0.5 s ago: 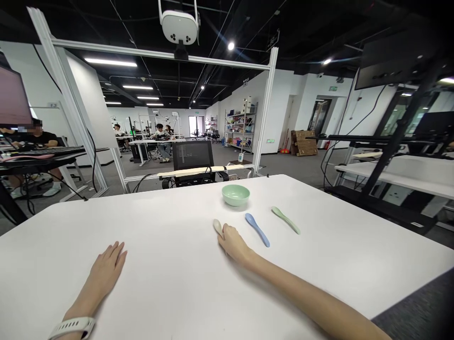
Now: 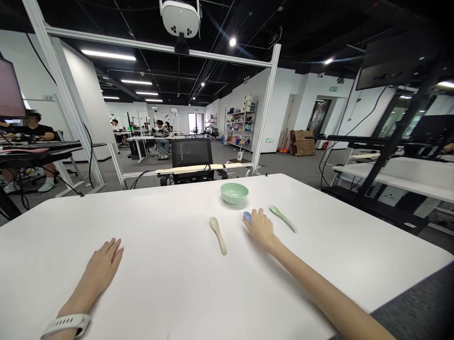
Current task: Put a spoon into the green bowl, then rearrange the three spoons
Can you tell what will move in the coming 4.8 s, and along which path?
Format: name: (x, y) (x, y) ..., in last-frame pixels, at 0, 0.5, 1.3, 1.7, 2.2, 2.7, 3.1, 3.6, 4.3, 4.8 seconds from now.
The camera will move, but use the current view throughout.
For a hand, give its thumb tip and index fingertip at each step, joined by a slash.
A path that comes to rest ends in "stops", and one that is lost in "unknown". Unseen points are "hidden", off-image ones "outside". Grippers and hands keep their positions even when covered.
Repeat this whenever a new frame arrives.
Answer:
blue spoon: (250, 219) (284, 212) (258, 220) (257, 220) (258, 220) (278, 210) (281, 215) (281, 215) (285, 218) (285, 218)
green spoon: (283, 218) (283, 218) (258, 223) stops
right hand: (246, 219)/(251, 217) (284, 216)/(287, 214) (256, 226)/(263, 229) (257, 227)/(264, 230) (254, 227)/(263, 230) (275, 210)/(282, 213) (277, 213)/(284, 218) (281, 216)/(282, 218) (264, 208)/(260, 207) (221, 241)/(214, 237)

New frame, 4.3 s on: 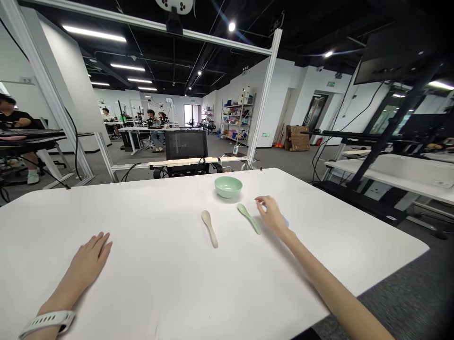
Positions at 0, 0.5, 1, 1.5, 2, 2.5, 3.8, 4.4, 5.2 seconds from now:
beige spoon: (210, 229) (210, 229) (210, 229) (210, 229) (210, 229) (210, 229) (210, 229) (227, 191) (231, 190)
right hand: (257, 202)/(253, 201) (213, 234)/(206, 230) (213, 233)/(208, 231) (214, 233)/(208, 230) (214, 233)/(207, 230) (253, 205)/(246, 201) (217, 221)/(214, 217) (229, 193)/(225, 195) (236, 183)/(234, 184)

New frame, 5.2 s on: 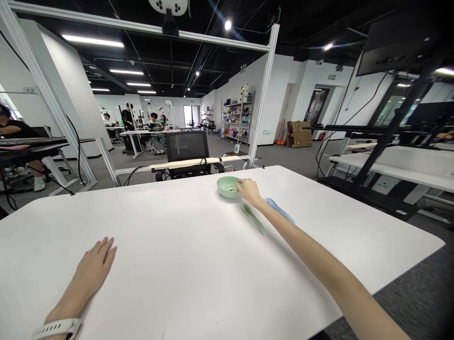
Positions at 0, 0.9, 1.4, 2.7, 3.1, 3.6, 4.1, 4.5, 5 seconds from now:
beige spoon: (234, 190) (234, 190) (235, 190) (260, 209) (244, 216) (222, 224) stops
green spoon: (253, 217) (253, 217) (253, 217) (252, 216) (239, 222) (216, 231) stops
right hand: (238, 183)/(237, 184) (256, 212)/(249, 209) (241, 185)/(238, 188) (254, 216)/(255, 218) (239, 222)/(238, 224) (215, 232)/(215, 233) (216, 232)/(217, 230) stops

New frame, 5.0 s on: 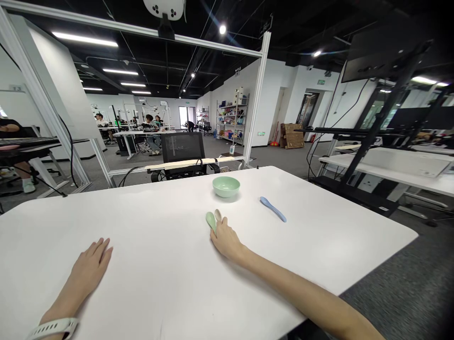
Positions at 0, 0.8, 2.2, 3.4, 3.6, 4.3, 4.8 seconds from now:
beige spoon: (219, 221) (240, 212) (242, 215) stops
right hand: (214, 230)/(214, 229) (244, 217)/(237, 207) (244, 220)/(240, 213) (216, 245)/(211, 231) (217, 244)/(212, 230) (249, 211)/(243, 208) (249, 211)/(243, 208)

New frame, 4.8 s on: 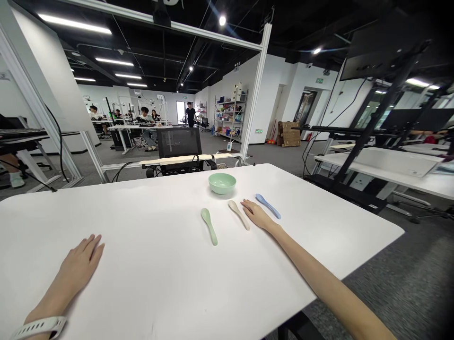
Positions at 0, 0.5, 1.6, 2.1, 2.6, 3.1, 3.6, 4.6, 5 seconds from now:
beige spoon: (239, 214) (238, 213) (228, 187) (226, 187) (226, 187) (223, 186) (238, 203) (231, 217) (231, 217)
right hand: (244, 207)/(239, 204) (238, 213)/(236, 213) (234, 180)/(231, 182) (246, 209)/(241, 205) (246, 204)/(241, 200) (226, 185)/(225, 186) (242, 207)/(243, 213) (246, 210)/(245, 209) (270, 205)/(270, 206)

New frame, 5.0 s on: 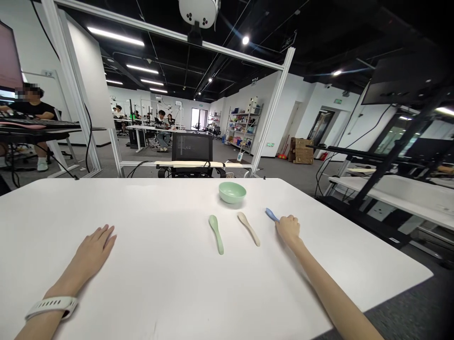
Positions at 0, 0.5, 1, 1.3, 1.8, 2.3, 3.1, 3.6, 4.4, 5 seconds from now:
blue spoon: (277, 219) (225, 223) (262, 208) (280, 213) (283, 214) (283, 215) (284, 214) (238, 218) (217, 233) (217, 233)
green spoon: (216, 233) (216, 233) (256, 210) (272, 218) (274, 219) stops
right hand: (280, 221)/(279, 222) (219, 228)/(222, 230) (257, 214)/(261, 215) (273, 220)/(277, 221) (278, 224)/(279, 223) (279, 224)/(280, 223) (278, 221)/(281, 222) (239, 224)/(236, 222) (213, 235)/(212, 236) (215, 234)/(213, 239)

